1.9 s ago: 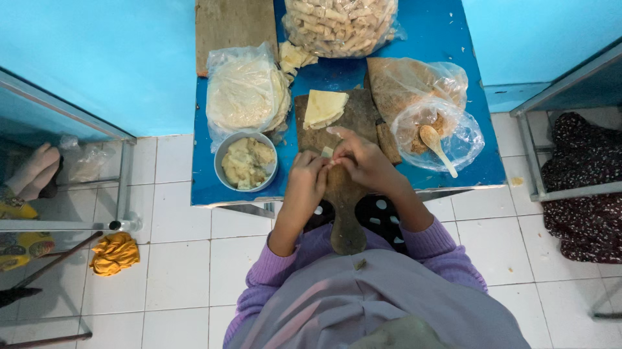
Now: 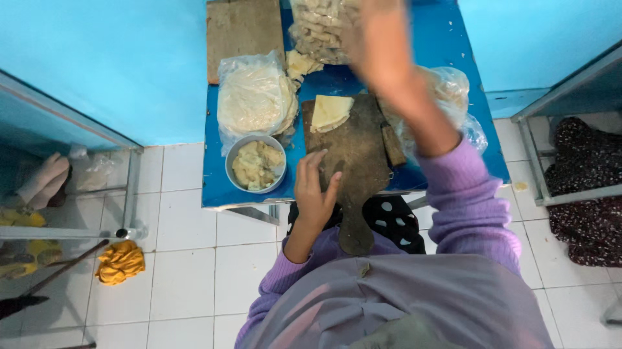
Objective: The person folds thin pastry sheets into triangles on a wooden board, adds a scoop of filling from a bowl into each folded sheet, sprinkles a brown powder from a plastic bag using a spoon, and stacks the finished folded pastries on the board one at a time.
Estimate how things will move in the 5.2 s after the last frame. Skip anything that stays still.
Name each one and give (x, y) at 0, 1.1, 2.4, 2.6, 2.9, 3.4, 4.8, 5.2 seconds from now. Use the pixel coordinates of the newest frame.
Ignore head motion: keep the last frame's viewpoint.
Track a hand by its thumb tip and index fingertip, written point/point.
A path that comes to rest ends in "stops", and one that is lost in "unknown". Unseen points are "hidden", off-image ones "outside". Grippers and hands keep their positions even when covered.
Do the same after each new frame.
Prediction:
stack of triangular pastry sheets: (330, 112) (332, 158) (328, 169) (324, 168) (322, 167) (331, 171) (322, 165) (322, 167)
thin triangular pastry sheet: hidden hidden (362, 151) (388, 117) (339, 129) (344, 130) hidden hidden
left hand: (339, 171)/(324, 151) (325, 172)/(330, 180) (313, 170)/(320, 173) (308, 171)/(314, 174) (307, 172)/(314, 170) (327, 176)/(330, 175) (312, 176)/(318, 176) (322, 178)/(319, 169)
right hand: (345, 51)/(343, 25) (337, 177)/(345, 147) (382, 143)/(390, 118) (391, 119)/(406, 103) (348, 146)/(352, 126) (340, 174)/(344, 154) (343, 162)/(350, 145) (331, 181)/(337, 157)

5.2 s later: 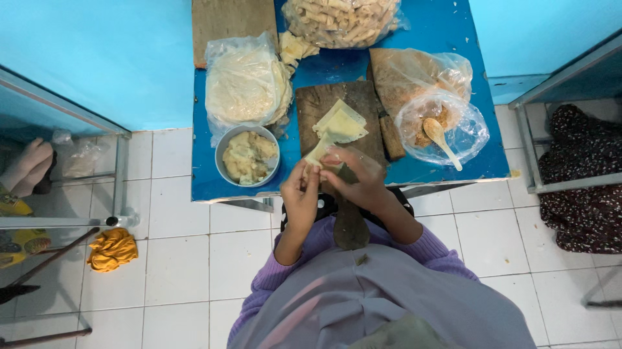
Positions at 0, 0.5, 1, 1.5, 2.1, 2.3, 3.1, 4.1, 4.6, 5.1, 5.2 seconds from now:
stack of triangular pastry sheets: (317, 157) (319, 162) (313, 161) (309, 161) (315, 159) (316, 159) (318, 166) (310, 161) (327, 175) stops
thin triangular pastry sheet: hidden hidden (379, 122) (342, 123) (342, 123) (342, 128) (340, 122) hidden hidden hidden hidden
left hand: (316, 168)/(314, 159) (320, 168)/(316, 158) (298, 166)/(300, 158) (295, 167)/(294, 156) (300, 168)/(300, 155) (305, 168)/(301, 154) (311, 169)/(306, 159) (299, 171)/(296, 159) (322, 173)/(319, 167) (329, 178)/(320, 169) (326, 176)/(320, 171)
right hand: (326, 172)/(331, 147) (332, 166)/(337, 138) (393, 120)/(404, 105) (345, 144)/(343, 123) (337, 150)/(334, 130) (340, 149)/(347, 135) (359, 147)/(366, 122) (339, 163)/(344, 144) (335, 171)/(344, 145) stops

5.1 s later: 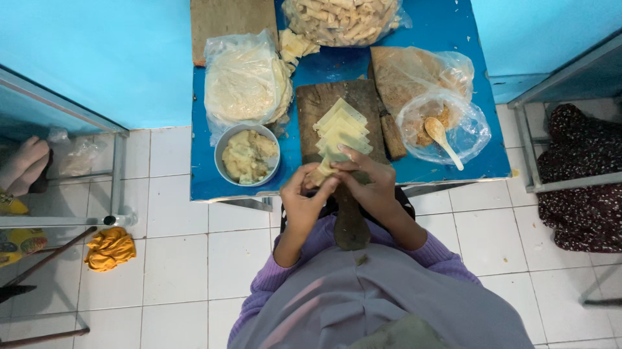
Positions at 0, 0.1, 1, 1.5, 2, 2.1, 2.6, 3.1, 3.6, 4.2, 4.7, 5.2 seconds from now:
stack of triangular pastry sheets: (324, 173) (326, 174) (302, 171) (312, 171) (321, 181) (316, 180) (301, 176) (326, 184) (340, 186) (345, 169) (336, 170) (336, 170)
thin triangular pastry sheet: hidden hidden hidden hidden (344, 165) (350, 161) (340, 149) (339, 147) (339, 147) hidden hidden hidden
left hand: (328, 178)/(320, 168) (326, 175)/(319, 170) (288, 175)/(285, 174) (307, 173)/(300, 170) (316, 173)/(314, 173) (308, 172)/(306, 173) (292, 170)/(290, 170) (318, 176)/(317, 173) (329, 180)/(323, 173) (336, 163)/(330, 151) (276, 169)/(198, 145) (286, 175)/(224, 154)
right hand: (338, 171)/(341, 147) (339, 171)/(342, 148) (353, 153)/(352, 144) (338, 177)/(347, 149) (351, 163)/(351, 137) (364, 152)/(365, 127) (351, 165)/(342, 145) (341, 186)/(344, 147) (346, 183)/(346, 151) (356, 171)/(361, 141) (353, 163)/(352, 141) (341, 163)/(331, 145)

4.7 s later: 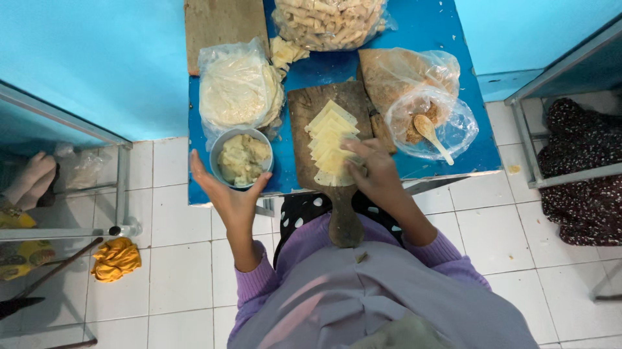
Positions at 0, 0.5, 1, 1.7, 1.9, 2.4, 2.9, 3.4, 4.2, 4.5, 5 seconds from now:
small bowl of pale paste: (242, 159) (253, 161) (290, 178) (288, 171) (291, 172) (291, 173) (292, 172) (294, 174) (284, 170) (279, 169) (284, 168)
left hand: (272, 173)/(195, 152) (283, 178)/(220, 159) (314, 197)/(285, 207) (313, 188)/(286, 192) (313, 189)/(291, 194) (314, 190)/(293, 196) (315, 190)/(295, 194) (315, 191)/(301, 197) (307, 186)/(289, 192) (304, 187)/(284, 192) (305, 184)/(292, 189)
right hand: (348, 163)/(345, 142) (336, 164)/(325, 146) (321, 173)/(301, 155) (326, 182)/(308, 175) (324, 188)/(304, 180) (324, 185)/(307, 177) (326, 187)/(307, 181) (330, 183)/(312, 174) (339, 186)/(312, 175) (336, 183)/(314, 170) (321, 183)/(313, 169)

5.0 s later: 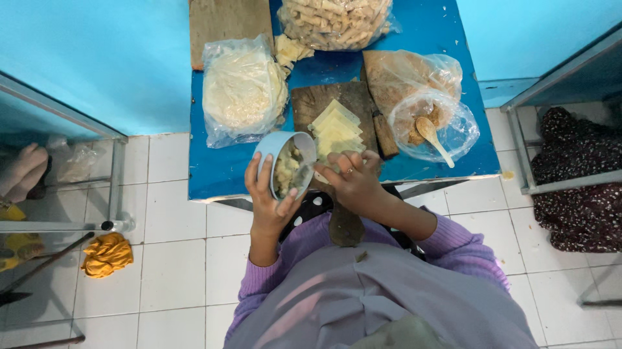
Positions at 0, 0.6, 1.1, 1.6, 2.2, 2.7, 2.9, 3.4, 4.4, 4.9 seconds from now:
small bowl of pale paste: (286, 166) (297, 169) (296, 170) (293, 169) (238, 163) stops
left hand: (305, 183)/(293, 187) (315, 188)/(306, 191) (317, 190)/(305, 191) (313, 188)/(290, 185) (268, 184)/(211, 159) (337, 175)/(335, 159) stops
right hand: (321, 182)/(313, 168) (327, 180)/(316, 170) (328, 182)/(319, 166) (340, 183)/(321, 178) (365, 166)/(342, 152) (351, 166)/(344, 144) (354, 165)/(348, 138) (357, 170)/(343, 149) (344, 149)/(342, 116) (336, 136)/(337, 95)

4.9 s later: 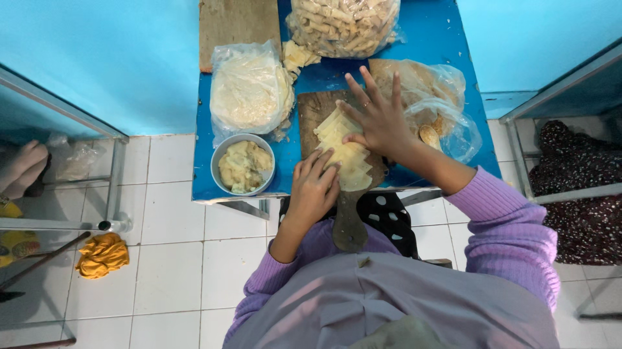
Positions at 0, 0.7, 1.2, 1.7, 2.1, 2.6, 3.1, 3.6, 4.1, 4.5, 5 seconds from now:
cream plastic spoon: (431, 139) (431, 139) (431, 142) (432, 144) (448, 145) (435, 146) (381, 168) (356, 172) (445, 154) (436, 149) (436, 149)
left hand: (337, 179)/(338, 165) (336, 179)/(337, 167) (336, 178)/(334, 161) (326, 180)/(317, 173) (329, 184)/(318, 179) (327, 181)/(317, 178) (321, 188)/(318, 177) (325, 181)/(326, 172) (333, 183)/(334, 173) (335, 185)/(335, 176) (335, 189)/(340, 176)
right hand: (339, 141)/(341, 101) (346, 161)/(341, 121) (358, 130)/(363, 91) (434, 157)/(449, 141) (454, 146)/(468, 137) (456, 143)/(464, 135) (406, 162)/(413, 150) (371, 178)/(378, 170) (452, 156)/(473, 148) (393, 167)/(413, 150) (363, 183)/(371, 154)

